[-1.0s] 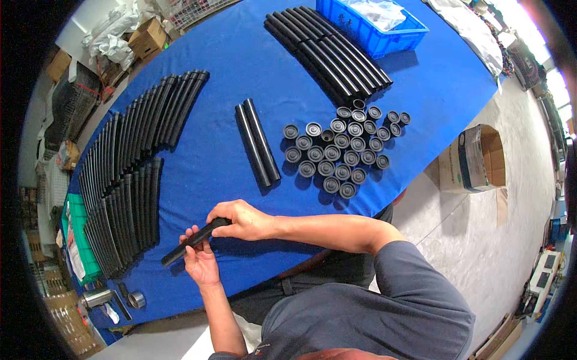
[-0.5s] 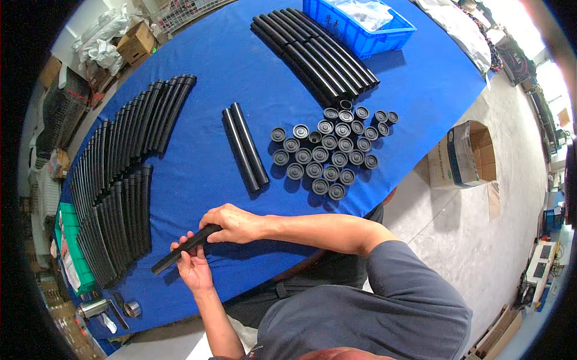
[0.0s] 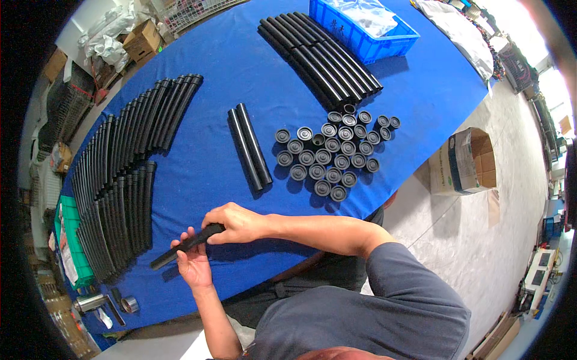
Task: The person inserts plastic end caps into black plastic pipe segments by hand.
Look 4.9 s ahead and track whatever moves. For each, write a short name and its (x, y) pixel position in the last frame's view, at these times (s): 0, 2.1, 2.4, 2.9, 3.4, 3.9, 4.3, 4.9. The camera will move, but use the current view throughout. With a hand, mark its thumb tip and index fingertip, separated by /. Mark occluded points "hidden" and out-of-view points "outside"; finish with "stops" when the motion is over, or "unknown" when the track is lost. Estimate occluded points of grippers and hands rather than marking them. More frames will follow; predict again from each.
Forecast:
black plastic pipe with end cap: (187, 246) (182, 234) stops
left hand: (179, 253)/(174, 240) (173, 233)/(177, 223) stops
right hand: (216, 244)/(206, 228) (213, 232)/(211, 221) (212, 234)/(206, 220) (211, 234)/(205, 219) (212, 233)/(205, 219) (211, 234)/(206, 217) (211, 233)/(208, 217) (211, 235)/(203, 216)

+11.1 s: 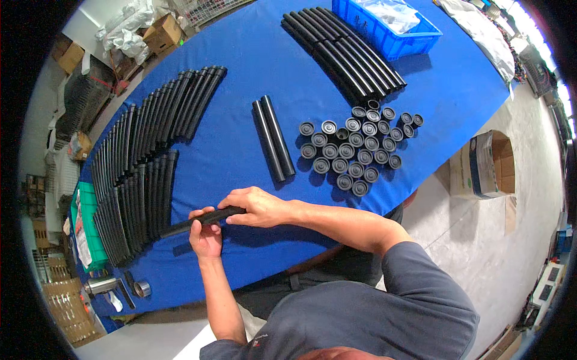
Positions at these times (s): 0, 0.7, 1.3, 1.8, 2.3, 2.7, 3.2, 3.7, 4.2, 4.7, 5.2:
left hand: (193, 221)/(198, 211) (194, 220)/(198, 210) (202, 218)/(204, 211) (206, 216)/(207, 207) (200, 219)/(202, 209) (195, 220)/(199, 211) stops
right hand: (230, 223)/(221, 206) (229, 217)/(222, 203) (235, 217)/(227, 205) (236, 215)/(233, 203) (235, 220)/(227, 205) stops

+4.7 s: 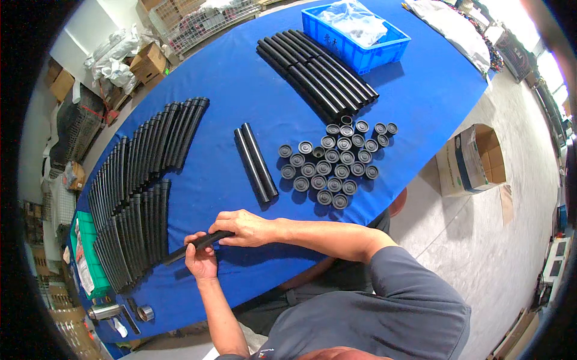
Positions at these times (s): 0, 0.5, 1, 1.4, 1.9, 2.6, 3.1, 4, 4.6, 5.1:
black plastic pipe with end cap: (197, 245) (195, 247) (203, 243) (202, 241) (205, 236) (205, 244) (122, 250) (123, 243) hidden hidden
left hand: (189, 245)/(191, 236) (187, 245)/(190, 235) (198, 244)/(200, 235) (201, 239)/(202, 230) (198, 235)/(207, 226) (208, 249)/(198, 239) (126, 243)/(119, 241) (125, 233)/(118, 231) (284, 149)/(281, 134) (381, 154)/(400, 133)
right hand: (222, 245)/(213, 229) (221, 243)/(216, 230) (227, 237)/(222, 223) (229, 238)/(222, 223) (232, 232)/(224, 217) (229, 232)/(221, 215) (229, 229)/(223, 213) (221, 240)/(217, 230) (220, 242)/(216, 233) (217, 238)/(212, 226)

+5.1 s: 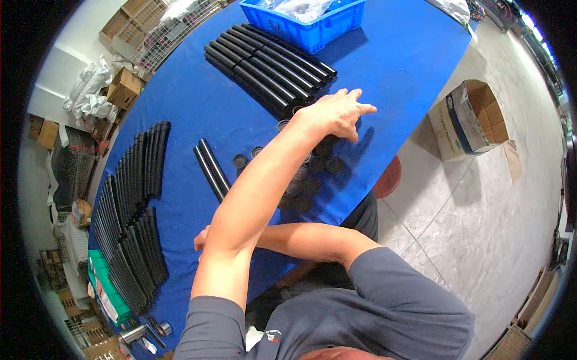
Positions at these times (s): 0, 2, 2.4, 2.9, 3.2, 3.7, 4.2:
black plastic pipe: (209, 175) (209, 175) (209, 175) (221, 176) (220, 179) (174, 212) (212, 270)
left hand: (354, 137)/(374, 109) (223, 228)/(212, 205) (241, 189)/(236, 162) (219, 171)/(205, 164) (217, 169)/(204, 164) (164, 209)/(156, 191) (202, 276)/(200, 269)
right hand: (208, 250)/(202, 238) (230, 285)/(230, 281) (230, 284)/(232, 278) (228, 284)/(231, 278) (227, 284)/(225, 278) (224, 284)/(222, 276) (218, 283)/(198, 270)

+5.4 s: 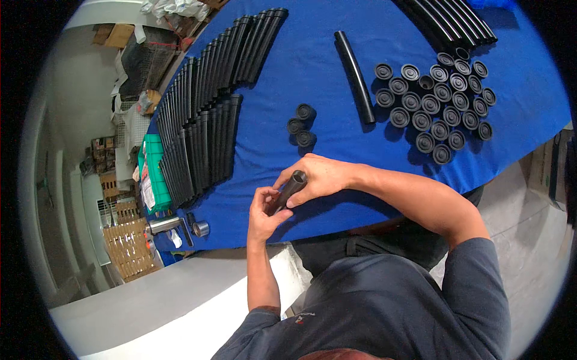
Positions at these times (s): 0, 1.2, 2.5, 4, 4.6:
black plastic pipe: (286, 193) (256, 196) (279, 191) (228, 200) (211, 218)
round black end cap: (305, 112) (305, 112) (305, 112) (316, 110) (305, 156)
left hand: (286, 207)/(279, 191) (250, 199)/(261, 190) (279, 199)/(271, 185) (274, 179)/(274, 168) (265, 188)/(260, 177)
right hand: (293, 205)/(279, 190) (291, 197)/(276, 174) (290, 201)/(270, 185) (327, 114)/(299, 97) (302, 171)/(297, 150)

